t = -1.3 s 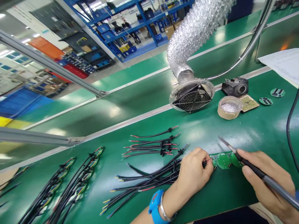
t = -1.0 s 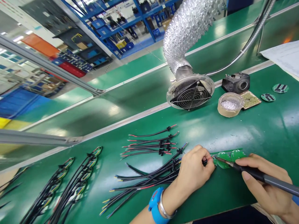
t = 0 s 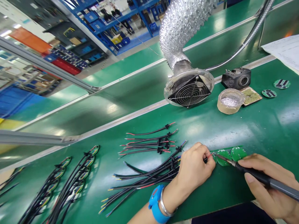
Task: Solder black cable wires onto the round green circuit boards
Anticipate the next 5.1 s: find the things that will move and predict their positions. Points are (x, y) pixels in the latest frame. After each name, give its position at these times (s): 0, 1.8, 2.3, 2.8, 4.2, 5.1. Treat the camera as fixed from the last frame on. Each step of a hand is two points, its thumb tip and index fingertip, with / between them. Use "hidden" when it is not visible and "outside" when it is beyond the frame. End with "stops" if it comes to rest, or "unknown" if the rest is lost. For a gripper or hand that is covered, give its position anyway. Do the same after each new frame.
soldering iron: (263, 178) (265, 179) (265, 176) (265, 173) (290, 179) (290, 187)
short black cable with red lead: (206, 159) (207, 158) (199, 165) (190, 172) stops
short black cable with red lead: (143, 152) (143, 152) (143, 152) (139, 152) (189, 160) (192, 160)
left hand: (206, 157)/(208, 162) (208, 159)/(211, 163) (212, 162)/(213, 165) (174, 125)/(178, 127) (223, 158)/(225, 162) (224, 160)/(225, 166)

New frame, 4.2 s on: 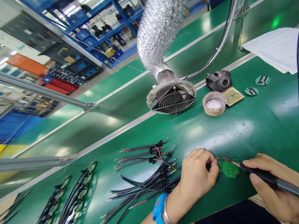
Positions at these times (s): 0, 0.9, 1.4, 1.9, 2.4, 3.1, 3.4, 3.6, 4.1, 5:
soldering iron: (268, 178) (268, 187) (279, 193) (273, 193) (277, 201) (244, 163) (244, 167) (247, 168) (271, 172) (288, 177)
short black cable with red lead: (177, 168) (178, 168) (178, 168) (178, 168) (178, 168) (183, 165) stops
short black cable with red lead: (139, 156) (139, 156) (139, 156) (139, 156) (139, 156) (139, 156) (132, 158) (159, 146) (218, 157) (218, 158)
left hand: (212, 161)/(214, 165) (213, 164)/(214, 169) (214, 165)/(216, 168) (214, 166)/(216, 170) (214, 166)/(216, 170) (204, 160)/(203, 152) (160, 139)/(161, 141) (177, 143)/(177, 145) (231, 161)/(230, 163) (223, 156)/(225, 159)
right hand: (253, 172)/(245, 165) (255, 179)/(246, 176) (265, 187)/(257, 180) (256, 183)/(248, 179) (262, 191)/(252, 187) (232, 165)/(226, 156) (228, 164)/(223, 153) (228, 166)/(221, 151) (237, 157)/(239, 147) (270, 171)/(262, 164)

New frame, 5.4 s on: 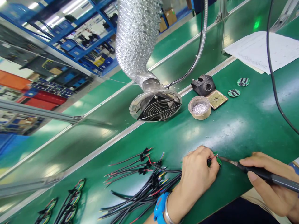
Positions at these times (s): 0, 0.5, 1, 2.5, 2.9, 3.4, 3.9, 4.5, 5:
soldering iron: (265, 175) (273, 177) (272, 176) (278, 177) (269, 175) (269, 178) (270, 169) (233, 169) (232, 161)
short black cable with red lead: hidden hidden hidden hidden hidden hidden hidden (178, 176) (171, 148)
short black cable with red lead: (172, 171) (172, 171) (172, 171) (172, 171) (172, 171) (172, 171) (172, 171) (177, 176) (179, 154)
short black cable with red lead: (209, 162) (209, 161) (208, 163) (210, 163) (210, 160) (212, 159) (179, 171) (190, 169) (186, 153)
left hand: (211, 159)/(213, 162) (211, 159)/(213, 163) (214, 160)/(216, 162) (214, 161)/(216, 162) (212, 160)/(216, 164) (212, 158)/(215, 163) (213, 159)/(216, 163) (171, 181)/(176, 170) (157, 162)/(160, 153)
right hand: (249, 170)/(242, 164) (259, 173)/(251, 167) (254, 169)/(248, 164) (260, 168)/(254, 164) (252, 170)/(246, 164) (252, 171)/(245, 167) (249, 161)/(242, 148) (220, 165)/(214, 153) (220, 165)/(215, 151)

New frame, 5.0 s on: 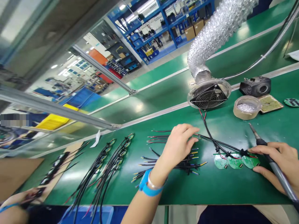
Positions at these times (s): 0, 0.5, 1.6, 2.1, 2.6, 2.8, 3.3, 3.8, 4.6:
soldering iron: (274, 166) (279, 169) (259, 190) (256, 181) (255, 176) (254, 178) (266, 193) (259, 189) (257, 195)
long black cable with yellow and blue leads: (175, 167) (168, 167) (172, 174) (178, 180) (156, 173) (173, 165) (174, 163) stops
left hand: (197, 139)/(201, 133) (200, 167)/(201, 164) (226, 170)/(219, 168) (225, 171)/(220, 169) (203, 168)/(205, 171) (213, 164)/(217, 168) stops
right hand: (256, 165)/(252, 151) (260, 166)/(256, 150) (228, 173)/(236, 172) unknown

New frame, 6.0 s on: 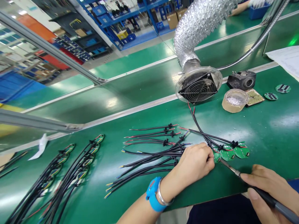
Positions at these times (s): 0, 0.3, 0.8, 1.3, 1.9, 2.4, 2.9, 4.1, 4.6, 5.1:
soldering iron: (264, 196) (265, 195) (261, 192) (260, 196) (259, 200) (268, 198) (259, 200) hidden hidden (250, 169)
long black cable with yellow and blue leads: (163, 167) (162, 167) (164, 166) (164, 165) (165, 166) (165, 166) (164, 167) (144, 180) (173, 171) (173, 171)
long black cable with yellow and blue leads: hidden hidden hidden hidden hidden hidden hidden (129, 175) (127, 167) (127, 169)
left hand: (208, 159)/(210, 163) (209, 166)/(211, 166) (209, 162)/(209, 164) (209, 162)/(210, 165) (208, 161)/(211, 166) (209, 162)/(210, 165) (209, 162)/(210, 164) (201, 152)/(200, 148) (172, 139)/(173, 135) (164, 144)/(168, 144)
right hand: (253, 184)/(244, 181) (253, 184)/(243, 181) (249, 182)/(238, 178) (248, 184)/(238, 183) (245, 185)/(236, 183) (257, 187)/(247, 183) (246, 185)/(236, 183) unknown

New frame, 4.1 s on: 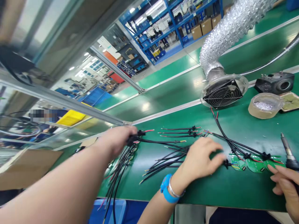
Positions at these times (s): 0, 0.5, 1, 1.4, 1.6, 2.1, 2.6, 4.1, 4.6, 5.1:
soldering iron: hidden hidden (285, 183) outside outside outside (295, 193) outside outside outside
long black cable with yellow and blue leads: (180, 163) (201, 162) stops
long black cable with yellow and blue leads: (164, 162) (163, 156) (164, 155) (210, 163) (208, 163) (209, 165) (211, 170) (202, 165) stops
left hand: (224, 155)/(222, 150) (195, 138)/(196, 135) (191, 141)/(193, 142) (258, 166)/(255, 167) (260, 169)/(258, 166) (268, 162)/(251, 166) (256, 146)/(247, 156) (244, 159)/(247, 164) (246, 160)/(249, 163) (249, 162)/(247, 164)

